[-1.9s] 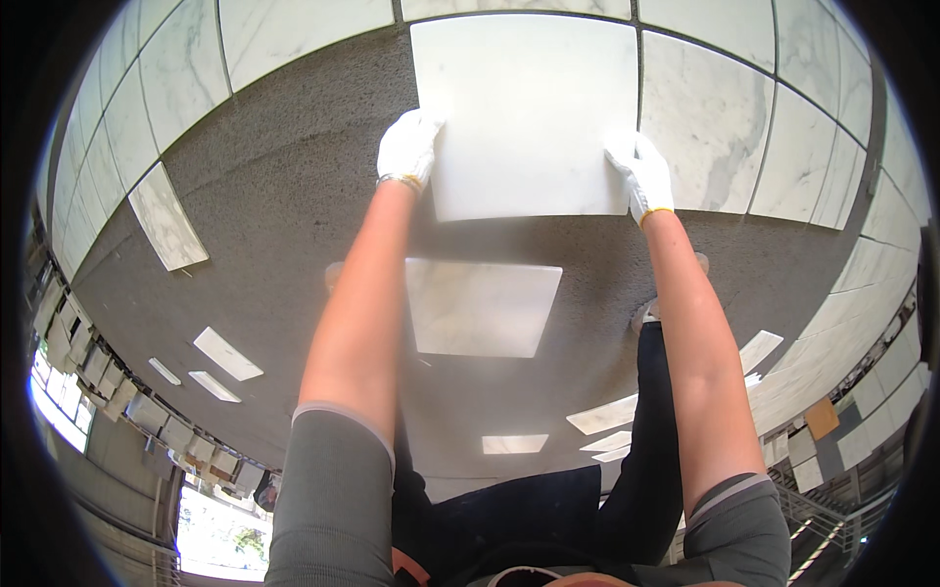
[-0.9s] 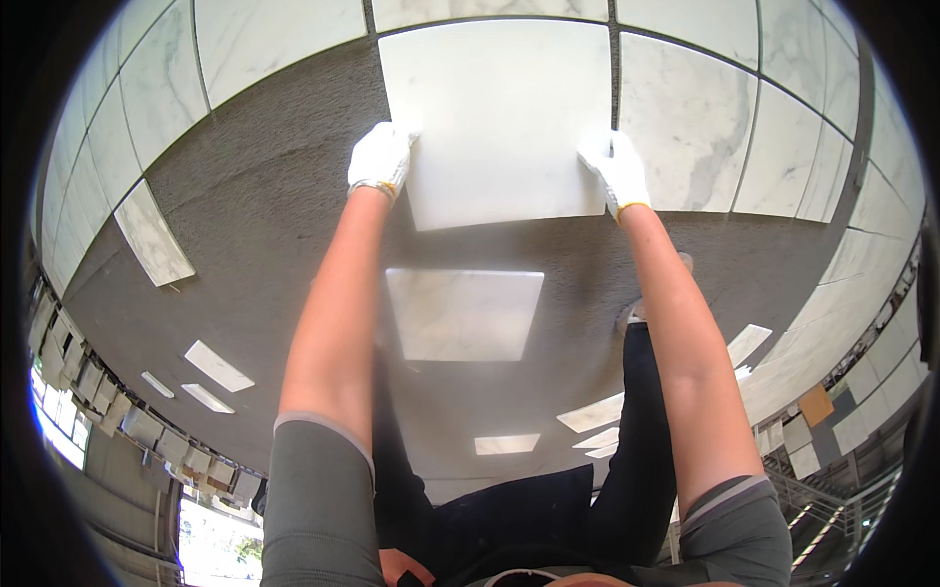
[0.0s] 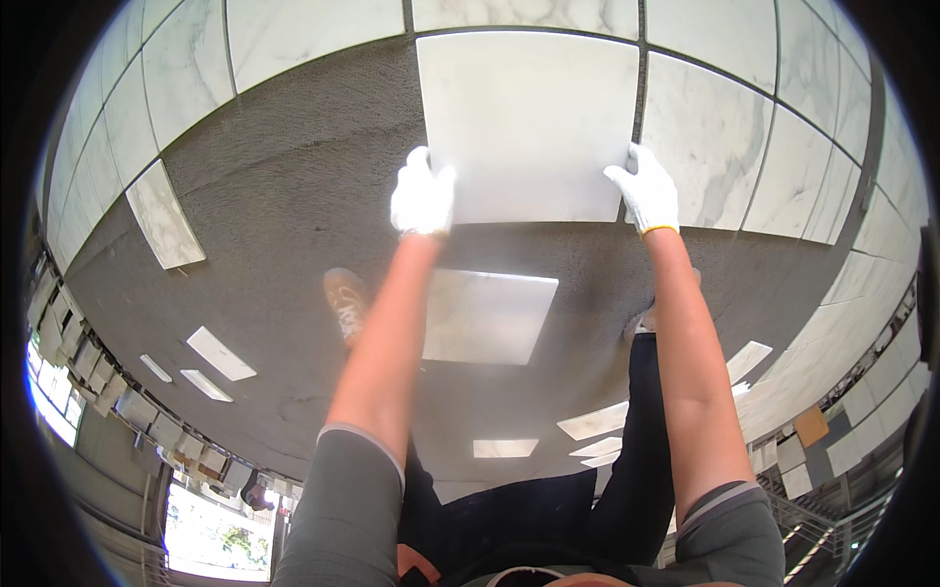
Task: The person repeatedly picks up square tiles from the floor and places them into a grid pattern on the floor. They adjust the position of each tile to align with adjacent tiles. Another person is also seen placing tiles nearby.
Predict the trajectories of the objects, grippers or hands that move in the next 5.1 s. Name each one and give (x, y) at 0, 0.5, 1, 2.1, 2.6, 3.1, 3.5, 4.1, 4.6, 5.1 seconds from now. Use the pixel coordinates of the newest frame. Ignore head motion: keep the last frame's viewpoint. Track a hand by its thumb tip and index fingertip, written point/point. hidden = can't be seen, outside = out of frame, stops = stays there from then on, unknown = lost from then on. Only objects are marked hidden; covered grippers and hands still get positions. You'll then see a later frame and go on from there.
left hand: (453, 172)/(418, 153) (451, 173)/(420, 151) (441, 180)/(416, 160) (489, 321)/(468, 292) (516, 325)/(499, 301) (646, 191)/(609, 160) (644, 179)/(608, 152) (638, 182)/(622, 169) (412, 293)/(392, 283) (428, 296)/(398, 281)
right hand: (611, 169)/(633, 143) (599, 175)/(617, 148) (614, 185)/(629, 159) (553, 336)/(560, 300) (664, 334)/(651, 284) (728, 193)/(740, 179) (729, 192)/(740, 175) (725, 197)/(740, 175) (605, 311)/(609, 289) (545, 301)/(562, 274)

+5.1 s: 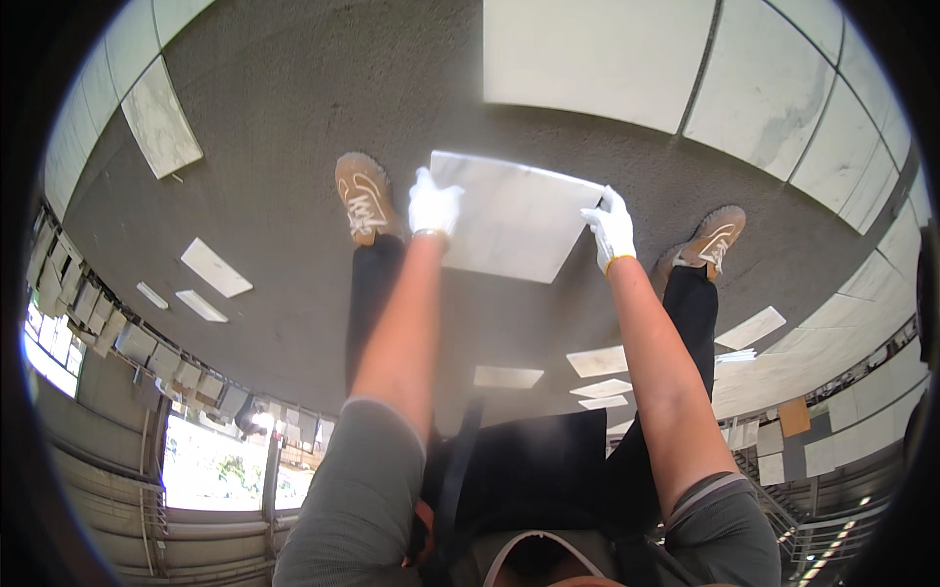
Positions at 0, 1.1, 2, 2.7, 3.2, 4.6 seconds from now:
marble tile with thin grey veins: (508, 219) (540, 334) (354, 517) (378, 580) (356, 552) (293, 503)
left hand: (453, 193)/(419, 176) (331, 235)/(376, 214) (277, 481)/(299, 454) outside (337, 572)/(327, 553) (272, 500)/(266, 483)
right hand: (583, 213)/(603, 188) (714, 265)/(705, 232) outside/(400, 576) outside/(489, 555) (424, 579)/(446, 551) (330, 548)/(346, 535)

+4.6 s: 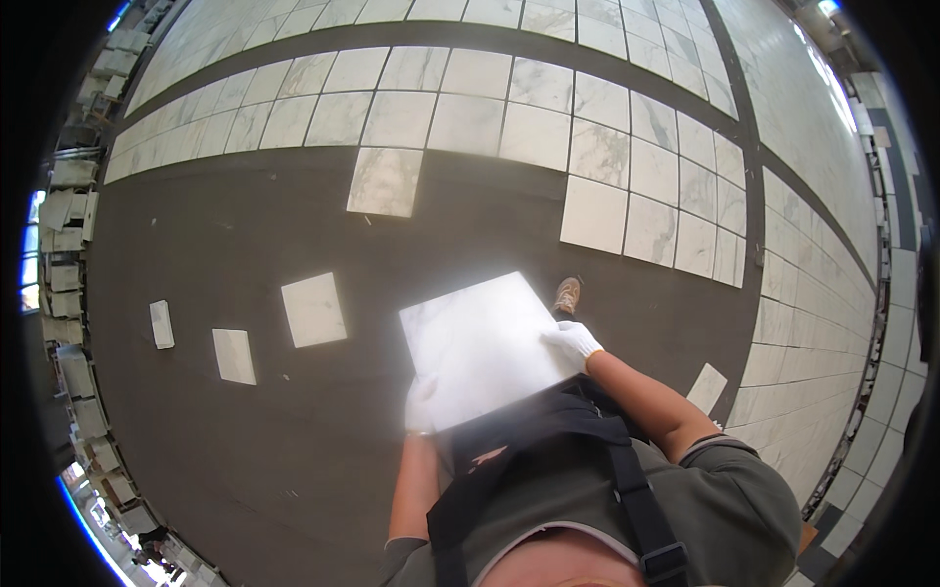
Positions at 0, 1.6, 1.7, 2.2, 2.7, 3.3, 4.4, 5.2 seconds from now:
marble tile with thin grey veins: (486, 349) (526, 200) stops
left hand: (432, 380)/(433, 365) (487, 203)/(486, 210) (487, 202)/(485, 206) (490, 207)/(485, 213) (491, 205)/(482, 211) (492, 214)/(478, 209) (497, 216)/(482, 208) (375, 325)/(367, 321)
right hand: (542, 336)/(544, 342) (559, 219)/(560, 221) (559, 218)/(560, 220) (557, 220)/(559, 222) (553, 214)/(557, 222) (553, 215)/(558, 222) (558, 227)/(561, 224) (555, 265)/(553, 268)

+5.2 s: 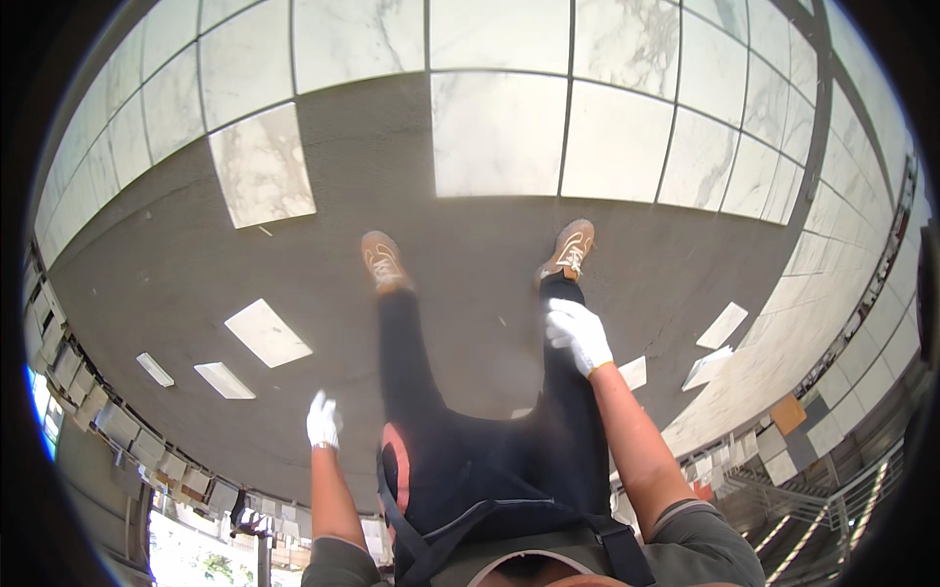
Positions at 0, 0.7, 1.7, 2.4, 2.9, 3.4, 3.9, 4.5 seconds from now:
left hand: (330, 402)/(320, 389) (331, 449)/(326, 431) (465, 495)/(451, 483) (560, 492)/(561, 488) (544, 497)/(541, 488) (379, 532)/(379, 521) (270, 488)/(273, 475) (311, 359)/(312, 355)
right hand: (555, 316)/(551, 307) (574, 419)/(573, 398) (718, 309)/(726, 312) (402, 509)/(395, 488) (387, 467)/(385, 447) (304, 422)/(303, 406) (280, 444)/(283, 425) (259, 303)/(252, 290)

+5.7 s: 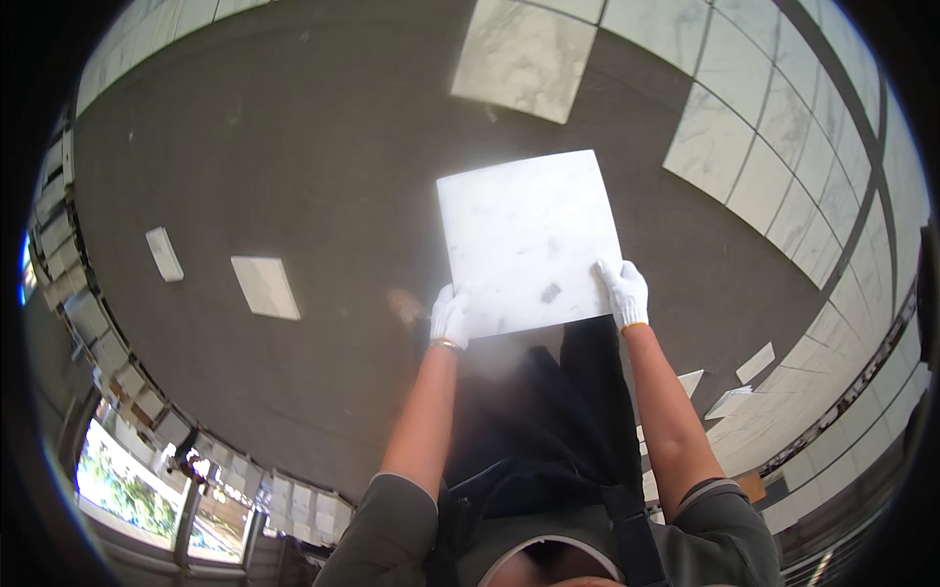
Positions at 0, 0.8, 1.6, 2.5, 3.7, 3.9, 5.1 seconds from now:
white marble tile with dark spots: (529, 242) (643, 122) (635, 101) stops
left hand: (465, 287)/(466, 287) (587, 107)/(574, 123) (580, 99)/(572, 103) (558, 118)/(550, 120) (572, 122)/(568, 115) (574, 125)/(572, 121) (554, 164)/(550, 156)
right hand: (601, 265)/(608, 272) (687, 169)/(675, 177) (670, 140)/(672, 137) (660, 136)/(662, 135) (656, 162)/(658, 160) (661, 159)/(659, 159) (652, 205)/(652, 201)

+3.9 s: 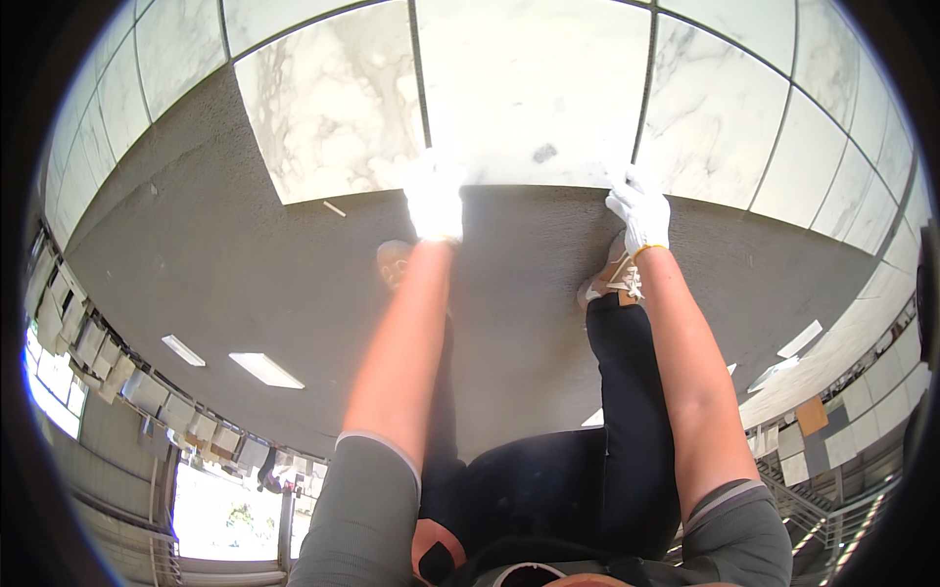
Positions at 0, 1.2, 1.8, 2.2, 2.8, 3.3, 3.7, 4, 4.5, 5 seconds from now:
left hand: (454, 169)/(452, 159) (444, 236)/(437, 225) (444, 439)/(441, 404) (337, 553)/(314, 516) (281, 520)/(263, 482) (263, 509)/(252, 475) (272, 510)/(262, 485) (304, 540)/(289, 509) (326, 520)/(313, 489) (262, 481)/(250, 453)
right hand: (618, 177)/(619, 168) (614, 251)/(619, 234) (578, 503)/(566, 465) (695, 500)/(698, 475) (622, 528)/(629, 508) (619, 546)/(629, 526) (637, 543)/(647, 522) (641, 535)/(650, 515) (621, 516)/(628, 498) (584, 501)/(599, 487)

